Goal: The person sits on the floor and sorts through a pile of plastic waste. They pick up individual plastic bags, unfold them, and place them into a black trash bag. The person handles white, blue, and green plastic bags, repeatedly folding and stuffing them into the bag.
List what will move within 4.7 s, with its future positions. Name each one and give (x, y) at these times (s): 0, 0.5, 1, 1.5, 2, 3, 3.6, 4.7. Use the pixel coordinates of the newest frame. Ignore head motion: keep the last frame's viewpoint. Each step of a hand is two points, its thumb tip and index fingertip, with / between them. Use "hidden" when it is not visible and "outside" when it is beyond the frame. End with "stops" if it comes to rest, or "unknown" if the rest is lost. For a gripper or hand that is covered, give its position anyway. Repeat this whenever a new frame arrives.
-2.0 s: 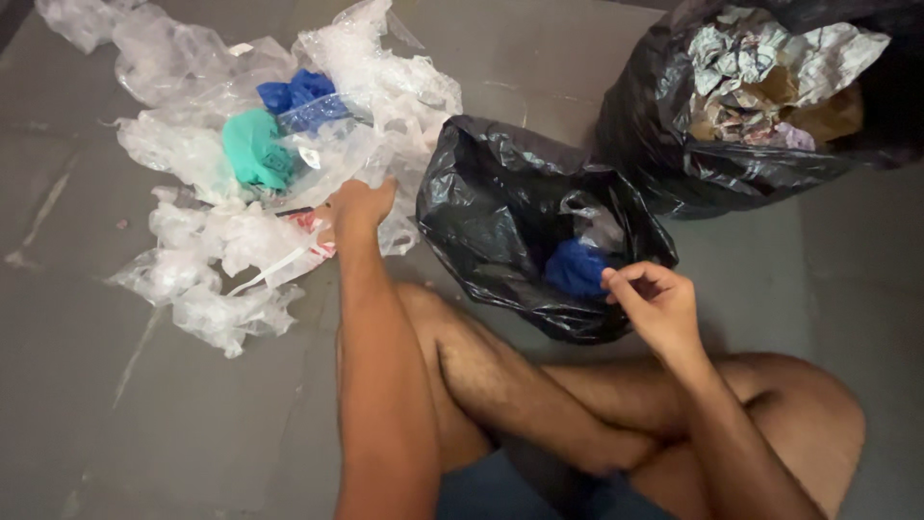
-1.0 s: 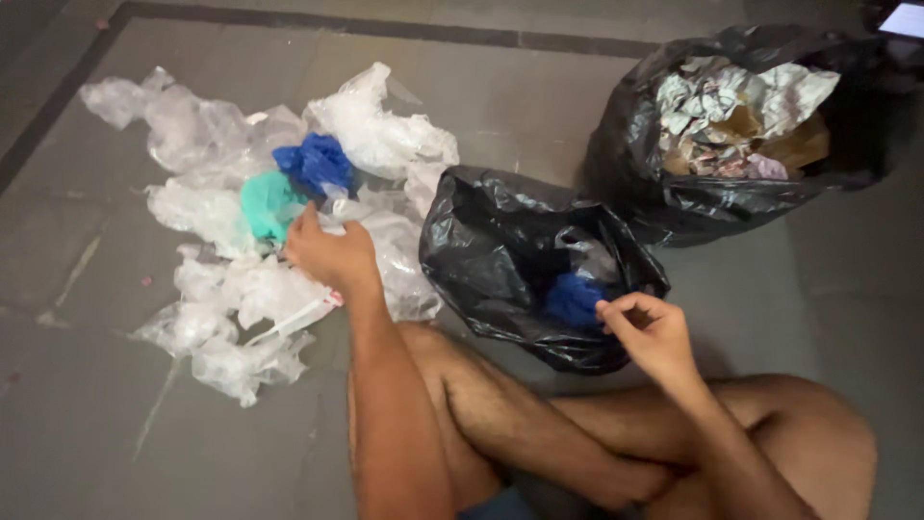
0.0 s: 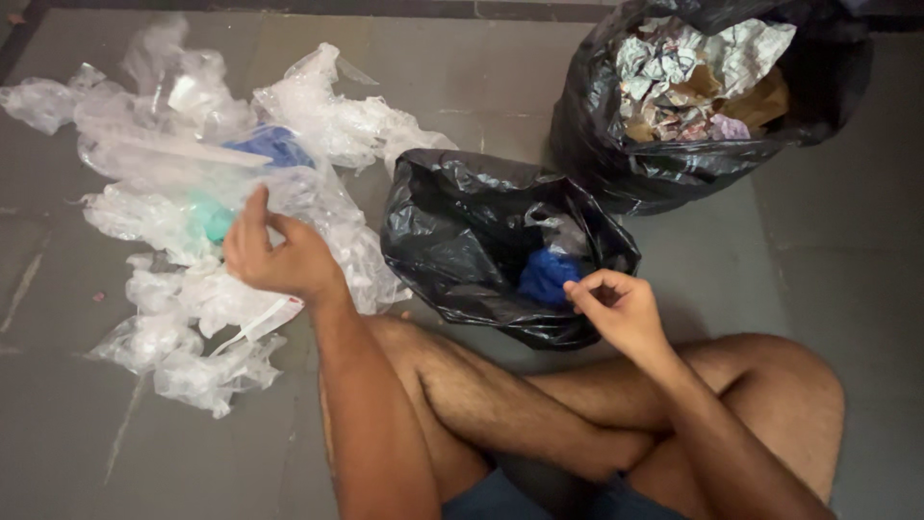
small black trash bag: (505, 248) (507, 261) (485, 229) stops
large clear plastic bag: (238, 188) (204, 157) (512, 216) (550, 238) (573, 264) (687, 234) (571, 262) (618, 283)
bubble wrap piece with yellow sticker: (180, 147) (154, 99) (515, 72) (566, 126) (530, 207) (369, 278) stops
left hand: (264, 215)/(258, 189) (252, 225)/(259, 212) (396, 222)/(370, 200) (422, 197)/(413, 163) (530, 292)/(529, 205) (308, 212)/(328, 199) (506, 222)/(529, 213) (531, 205)/(549, 230)
right hand: (571, 288)/(574, 297) (568, 297)/(573, 308) (592, 269)/(611, 174) (582, 249)/(584, 208) (599, 282)/(594, 251) (669, 367)/(687, 310) (616, 322)/(633, 285) (605, 285)/(619, 252)

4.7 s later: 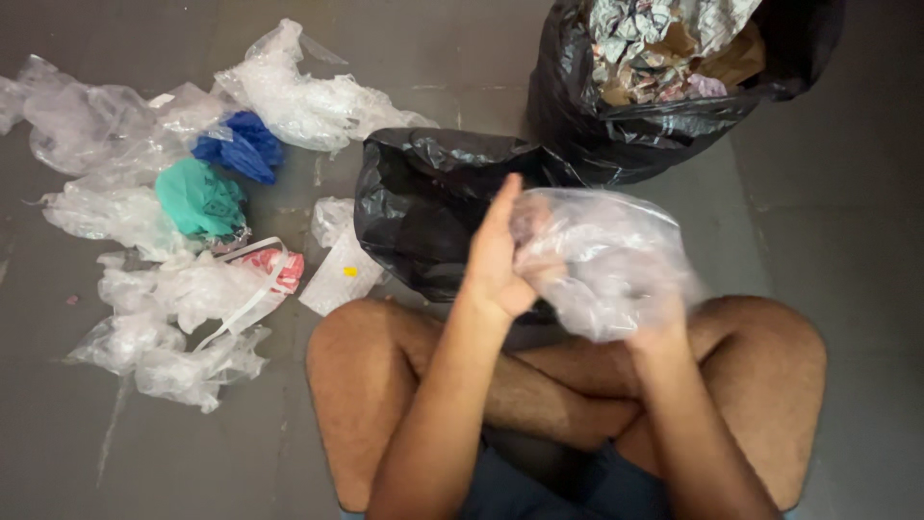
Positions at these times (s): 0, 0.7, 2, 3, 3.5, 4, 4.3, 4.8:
small black trash bag: (448, 209) (448, 209) (448, 209) (448, 209) (448, 209) (472, 213) (467, 230) (461, 238)
large clear plastic bag: (603, 263) (700, 225) (690, 311) (632, 273) (691, 238) (492, 229) stops
left hand: (513, 186)/(532, 211) (635, 269)/(618, 195) (580, 323)/(554, 184) (648, 315)/(634, 190) (372, 204)/(302, 192) (383, 206)/(391, 222) (375, 201)/(393, 215) (347, 192)/(332, 205)
right hand: (590, 266)/(603, 232) (715, 282)/(722, 198) (632, 298)/(641, 288) (638, 301)/(622, 250) (752, 237)/(726, 216) (477, 270)/(488, 213) (482, 280)/(493, 217) (559, 262)/(572, 272)

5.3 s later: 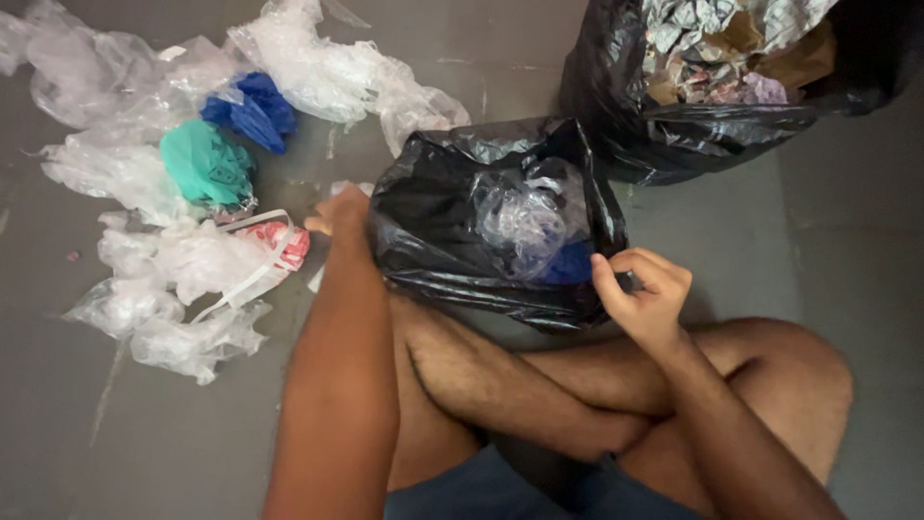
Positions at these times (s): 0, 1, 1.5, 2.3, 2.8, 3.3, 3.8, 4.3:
large clear plastic bag: (523, 220) (523, 220) (523, 220) hidden hidden (497, 215) (482, 243) (473, 220)
bubble wrap piece with yellow sticker: (329, 246) (609, 243) (641, 249) (551, 206) (643, 258) (590, 245) (556, 237) (533, 231)
left hand: (360, 188)/(348, 189) (594, 199)/(595, 161) (610, 218)/(620, 175) (523, 162)/(543, 195) (581, 204)/(534, 158) (439, 152)/(445, 163) (422, 139)/(430, 138) (442, 148)/(443, 141)
right hand: (598, 252)/(610, 269) (604, 227)/(625, 156) (656, 205)/(650, 199) (605, 276)/(628, 182) (702, 218)/(660, 248) (476, 242)/(497, 194) (493, 243)/(516, 189) (532, 294)/(515, 253)

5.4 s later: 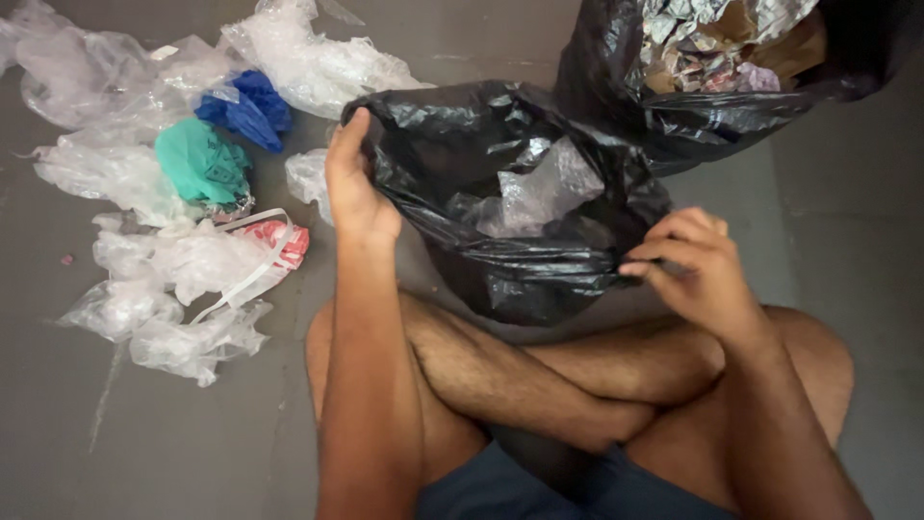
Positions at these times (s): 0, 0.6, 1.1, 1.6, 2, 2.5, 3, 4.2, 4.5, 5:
small black trash bag: (505, 202) (498, 190) (491, 199) (511, 210) (514, 222) (529, 202) (520, 220) (543, 248) (546, 246) (535, 228)
left hand: (365, 115)/(363, 103) (385, 145)/(382, 86) (387, 113)/(381, 101) (337, 115)/(352, 101) (370, 108)/(335, 118) (394, 140)/(400, 142) (435, 144)/(375, 144) (374, 176)/(408, 163) (444, 178)/(466, 150) (392, 138)/(406, 117)
right hand: (625, 270)/(633, 257) (645, 280)/(637, 259) (603, 219)/(616, 200) (671, 210)/(646, 208) (632, 217)/(668, 184) (667, 195)/(650, 186) (624, 261)/(641, 236) (715, 198)/(671, 218) (623, 237)/(660, 177) (650, 177)/(635, 185)

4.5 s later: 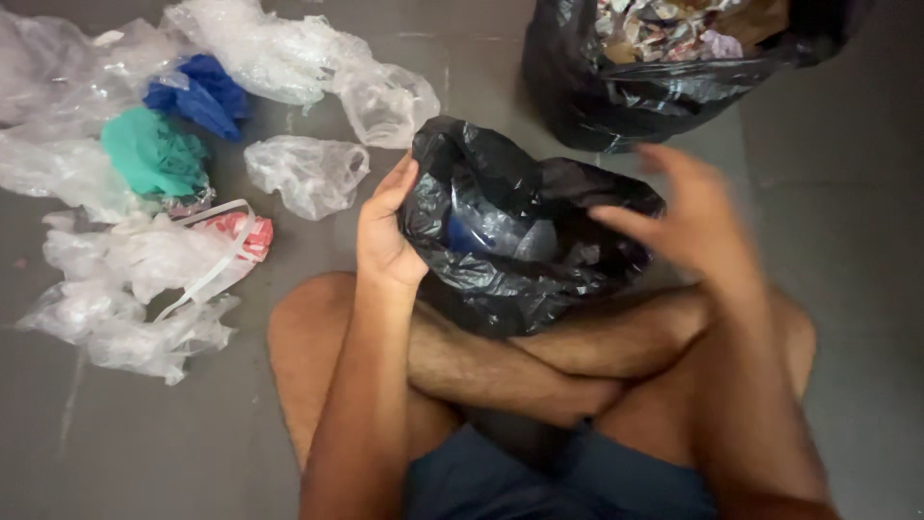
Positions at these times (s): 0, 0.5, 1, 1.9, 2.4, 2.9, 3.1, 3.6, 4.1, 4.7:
small black trash bag: (520, 231) (510, 213) (517, 223) (514, 233) (527, 205) (510, 197) (513, 216) (517, 221) stops
bubble wrap piece with yellow sticker: (531, 241) (531, 241) (531, 241) (531, 241) (531, 241) (531, 241) (531, 241) (468, 221) (462, 205) (465, 211)
crumpled blue plastic bag: (459, 231) (459, 231) (459, 231) (459, 231) (459, 231) (459, 231) (459, 231) (499, 180) (516, 172) (521, 189)
left hand: (410, 164)/(433, 133) (355, 123)/(371, 100) (447, 226)/(411, 227) (435, 156)/(407, 149) (407, 164)/(408, 148) (381, 147)/(393, 145) (391, 150)/(377, 160) (429, 184)/(426, 174) (425, 171)/(422, 166) (414, 176)/(411, 171)
right hand: (598, 219)/(634, 156) (626, 156)/(611, 164) (617, 170)/(605, 177) (554, 186)/(588, 140) (667, 141)/(645, 132) (640, 168)/(622, 166) (636, 162)/(628, 174) (474, 246)/(462, 200) (476, 206)/(489, 178) (474, 233)/(499, 198)

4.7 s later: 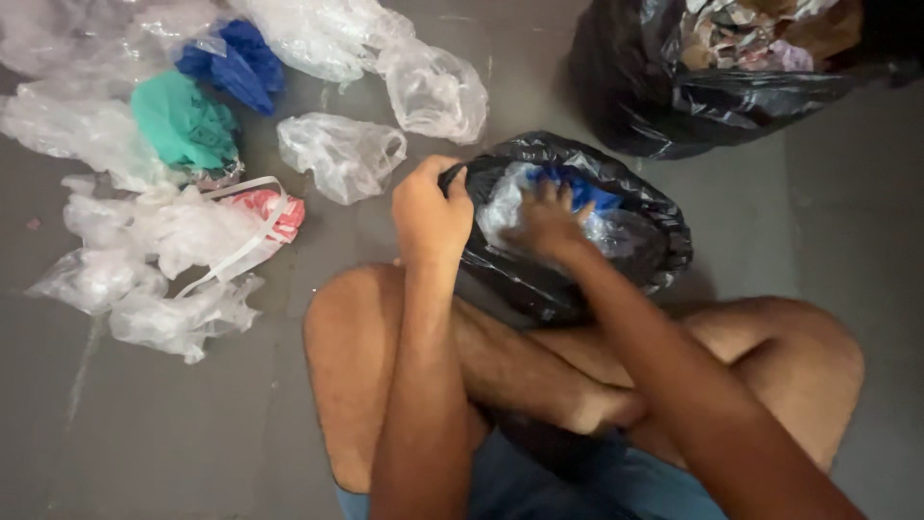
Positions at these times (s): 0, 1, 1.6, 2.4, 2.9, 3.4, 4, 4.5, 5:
small black trash bag: (566, 224) (548, 216) (543, 196) (557, 184) (550, 195) (548, 199) (558, 196) (556, 195) (559, 202)
large clear plastic bag: (621, 238) (601, 227) (576, 228) (572, 234) stops
bubble wrap piece with yellow sticker: (508, 207) (528, 184) stops
long white plastic strip: (248, 246) (248, 246) (248, 246) (248, 246) (248, 246) (251, 224) outside outside hidden
crumpled blue plastic bag: (575, 189) (592, 175) stops
crumpled translucent white plastic bag: (182, 321) (182, 321) (182, 321) (182, 321) (182, 321) (182, 321) (251, 283) (211, 344) (211, 344)
small crumpled white plastic bag: (95, 280) (95, 280) (95, 280) (95, 280) (95, 280) (95, 280) (150, 261) (359, 231) (421, 206)
left hand: (459, 166)/(456, 161) (546, 256)/(524, 215) (538, 258)/(542, 257) (537, 265)/(528, 263) (498, 230)/(479, 210) (271, 248)/(236, 232) outside outside unknown
right hand: (501, 228)/(527, 192) (553, 269)/(565, 246) (552, 219)/(563, 214) (525, 202)/(533, 188) (627, 227)/(629, 222) (628, 214)/(630, 211) (635, 215)/(638, 211) (630, 215)/(630, 212) (611, 243)/(621, 207)

